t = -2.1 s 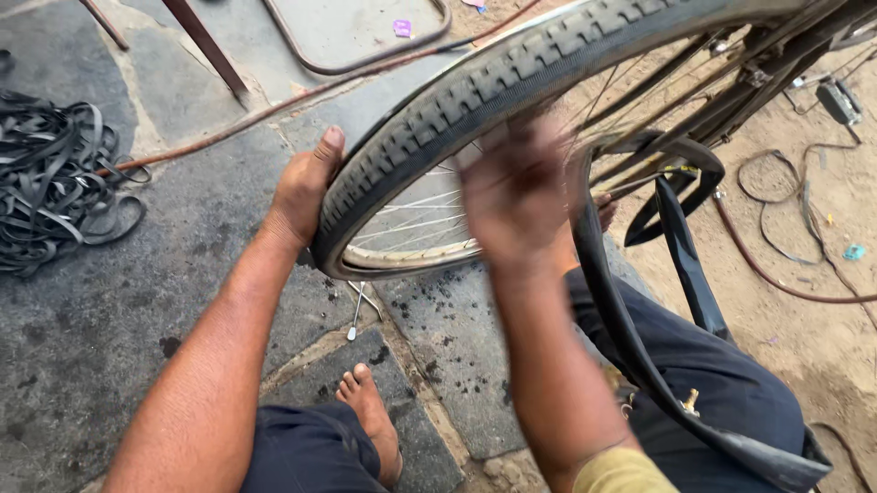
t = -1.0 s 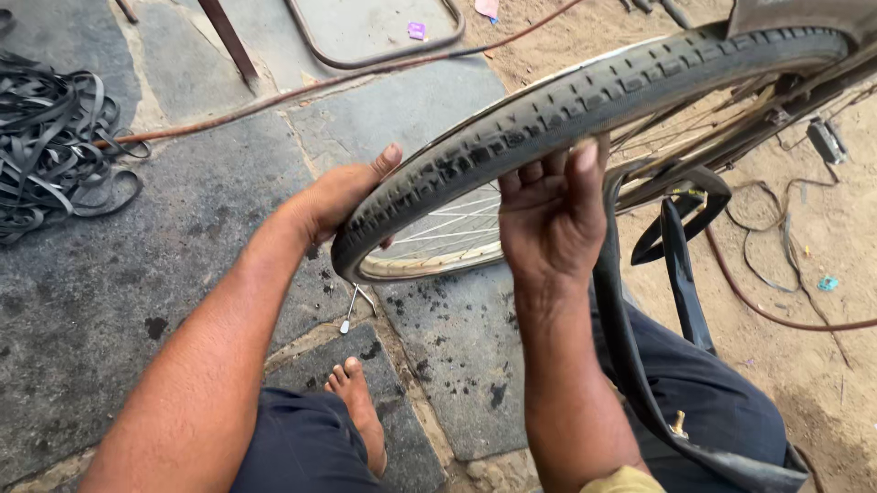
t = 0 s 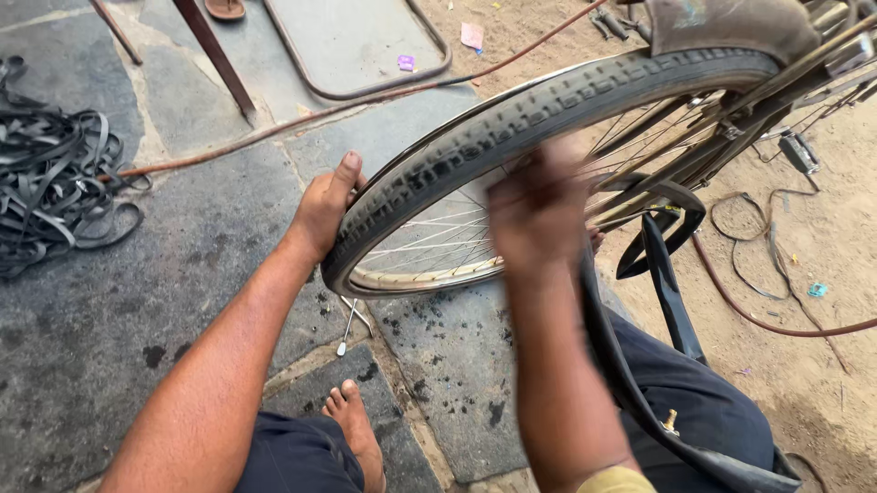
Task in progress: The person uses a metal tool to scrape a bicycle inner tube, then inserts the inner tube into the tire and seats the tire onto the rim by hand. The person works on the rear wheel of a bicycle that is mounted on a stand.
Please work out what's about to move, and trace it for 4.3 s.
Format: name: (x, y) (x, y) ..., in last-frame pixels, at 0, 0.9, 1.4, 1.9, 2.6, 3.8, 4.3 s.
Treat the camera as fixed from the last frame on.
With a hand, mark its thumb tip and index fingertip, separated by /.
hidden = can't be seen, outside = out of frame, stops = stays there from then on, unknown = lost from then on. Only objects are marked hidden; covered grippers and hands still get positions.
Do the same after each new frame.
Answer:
bicycle wheel with black tire: (500, 134) (497, 135) (485, 137) (489, 138) (458, 153) (417, 149) (365, 137)
left hand: (350, 156)/(368, 202) (349, 171)/(370, 213) (353, 160)/(363, 206) (353, 158)/(369, 201) (330, 162)/(354, 208) (259, 194)/(291, 207) (332, 286)/(290, 267)
right hand: (521, 176)/(512, 165) (520, 150)/(503, 144) (461, 211)/(463, 174) (531, 160)/(523, 174) (393, 320)/(393, 298) (405, 297)/(421, 294) (424, 329)/(420, 294)

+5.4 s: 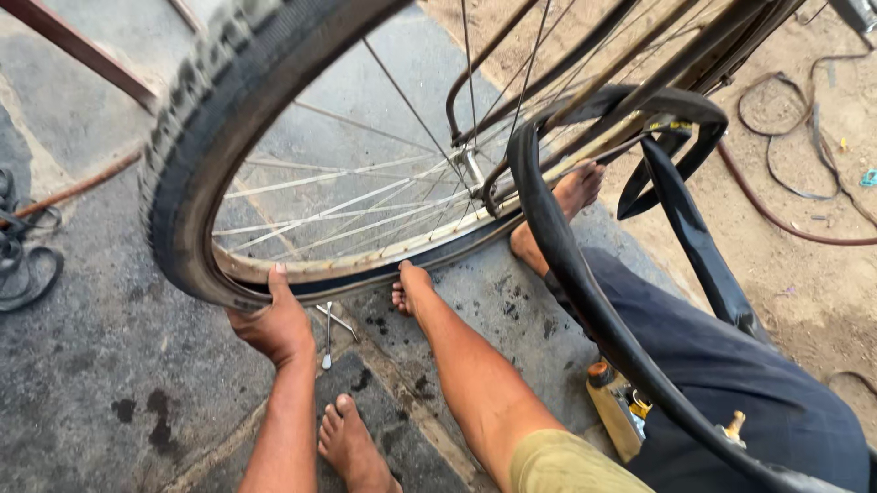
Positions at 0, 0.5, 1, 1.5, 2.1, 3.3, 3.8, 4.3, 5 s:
bicycle wheel with black tire: (233, 96) (221, 104) (252, 85) (278, 96) (289, 73) (222, 133) stops
black rubber inner tube: (573, 281) (573, 281) (573, 281) (573, 281) (573, 281) (435, 116) (487, 89) (441, 102) (447, 109)
left hand: (278, 266)/(243, 279) (277, 267)/(245, 282) (276, 269)/(240, 286) (284, 269)/(247, 281) (242, 230)/(198, 226) (320, 240)/(299, 238) unknown
right hand: (398, 263)/(394, 284) (400, 259)/(398, 285) (401, 266)/(399, 280) (407, 265)/(402, 285) (330, 297)/(336, 329) (671, 158)/(702, 124) (630, 69)/(666, 42) (833, 73)/(855, 73) outside

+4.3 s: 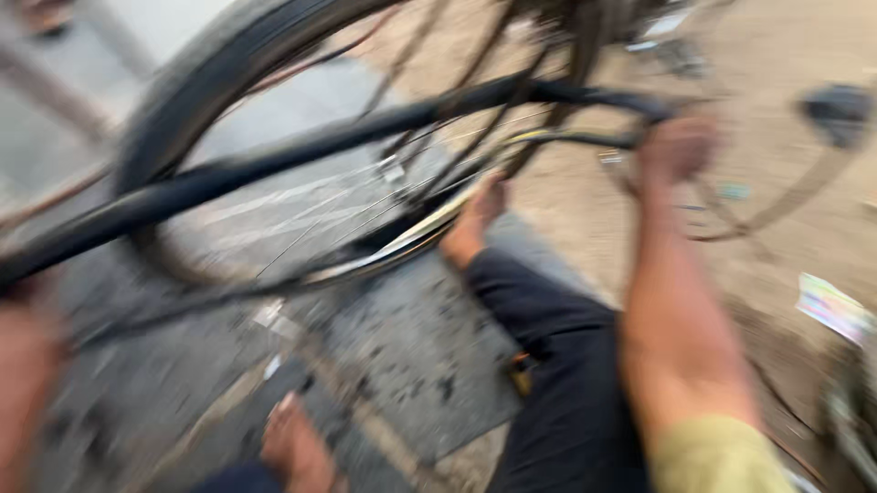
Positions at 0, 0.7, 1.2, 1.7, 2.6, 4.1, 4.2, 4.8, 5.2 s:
bicycle wheel with black tire: (219, 75) (219, 75) (219, 75) (219, 75) (219, 75) (198, 165) (195, 162) (188, 165) (185, 159)
black rubber inner tube: (370, 130) (379, 131) (371, 139) (388, 167) (398, 176) (391, 200) (389, 200) (382, 198) (382, 192)
left hand: (102, 288)/(42, 292) (129, 268)/(111, 266) (215, 276)/(167, 282) (226, 307)/(169, 295) (233, 303)/(213, 312) (248, 331)/(244, 320) (250, 330)/(242, 318) (226, 329)/(221, 318) (228, 324)/(224, 309)
right hand: (685, 112)/(701, 112) (740, 49)/(768, 29) (544, 205)/(575, 195) (422, 244)/(445, 237) (441, 233)/(442, 241) (308, 317)/(305, 308) (308, 317)/(305, 308) (288, 325)/(272, 305) (278, 315)/(266, 296)

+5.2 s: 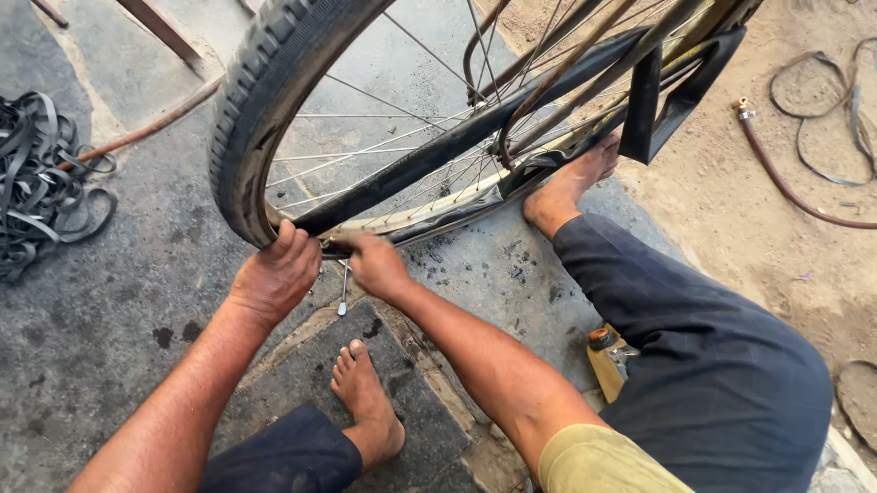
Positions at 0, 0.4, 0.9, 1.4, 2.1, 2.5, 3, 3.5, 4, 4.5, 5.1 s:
bicycle wheel with black tire: (267, 89) (261, 90) (259, 96) (258, 91) (261, 83) (252, 89) (243, 83) (238, 78) (234, 71) (206, 70) (95, 194)
black rubber inner tube: (459, 137) (455, 144) (462, 145) (461, 146) (461, 141) (458, 147) (452, 145) (450, 147) (445, 145) (439, 139) (366, 144)
left hand: (302, 261)/(299, 247) (302, 266)/(299, 251) (298, 273)/(298, 254) (325, 297)/(316, 270) (320, 244)/(290, 241) (310, 241)/(277, 243) (309, 238)/(277, 241) (308, 239)/(281, 241) (317, 242)/(291, 234) (306, 239)/(264, 241) (271, 254)/(242, 244)
right hand: (347, 257)/(337, 237) (329, 243)/(332, 225) (329, 245)/(326, 232) (337, 237)/(332, 231) (342, 242)/(338, 233) (341, 248)/(335, 237) (340, 249)/(330, 231) (332, 247)/(328, 237) (335, 245)/(328, 236) (351, 260)/(335, 232) (346, 279)/(332, 248)

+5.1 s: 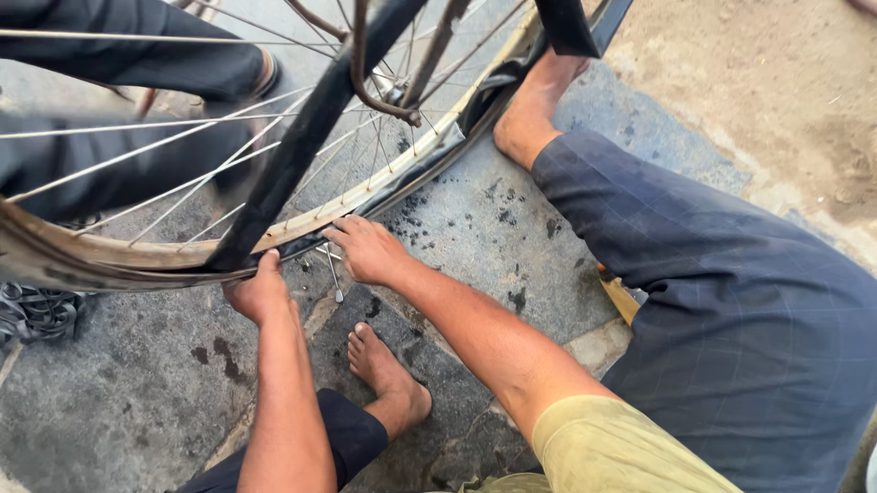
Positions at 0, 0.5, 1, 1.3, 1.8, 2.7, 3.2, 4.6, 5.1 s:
bicycle wheel with black tire: (68, 260) (71, 266) (51, 195) (80, 128) (144, 143) (236, 177) (243, 174) (268, 176) (264, 169)
black rubber inner tube: (322, 110) (316, 121) (362, 107) (375, 100) (340, 107) (320, 143) (349, 125) stops
left hand: (271, 252)/(243, 250) (275, 259)/(243, 252) (288, 252)/(264, 244) (273, 245)/(243, 239) (192, 250)/(209, 216) (240, 190)/(250, 188) (253, 188)/(260, 181) (224, 191)/(258, 171) (234, 181)/(256, 157)
right hand: (350, 256)/(326, 230) (339, 258)/(319, 226) (309, 253)/(297, 222) (308, 255)/(294, 221) (299, 270)/(271, 231) (328, 261)/(309, 223) (307, 225)/(309, 217) (441, 297)/(443, 295) (340, 227)/(341, 215)

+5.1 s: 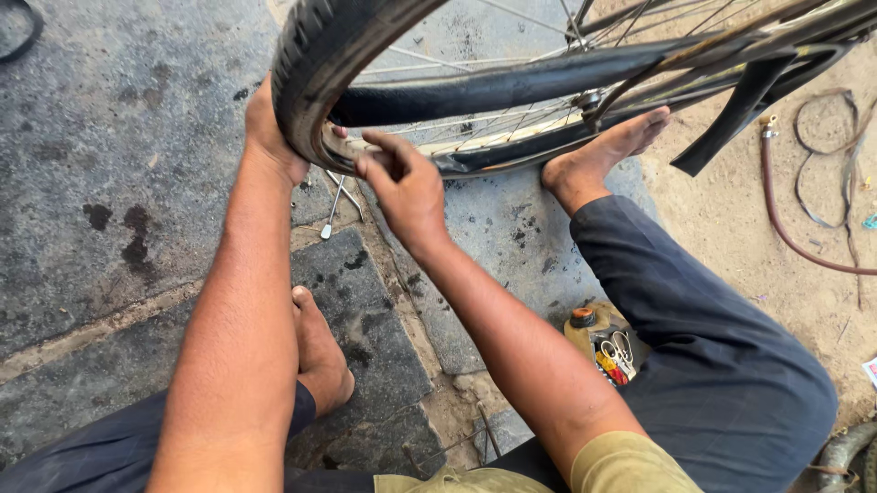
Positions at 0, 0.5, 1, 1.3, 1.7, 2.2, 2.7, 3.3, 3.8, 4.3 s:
bicycle wheel with black tire: (322, 62) (347, 54) (346, 53) (351, 51) (349, 52) (347, 52) outside (425, 50) outside outside
left hand: (286, 51)/(321, 45) (275, 41)/(320, 57) (280, 45)/(321, 61) (280, 42)/(322, 57) (279, 41)/(320, 55) (279, 44)/(321, 59) (326, 21)/(367, 57) (344, 4)/(379, 62) (343, 2)/(375, 46) (296, 38)/(325, 80)
right hand: (364, 165)/(367, 155) (350, 126)/(344, 130) (349, 125)/(343, 128) (348, 127)/(344, 132) (347, 129)/(341, 131) (351, 127)/(344, 131) (391, 116)/(390, 121) (411, 87)/(404, 75) (412, 98)/(408, 99) (365, 123)/(362, 131)

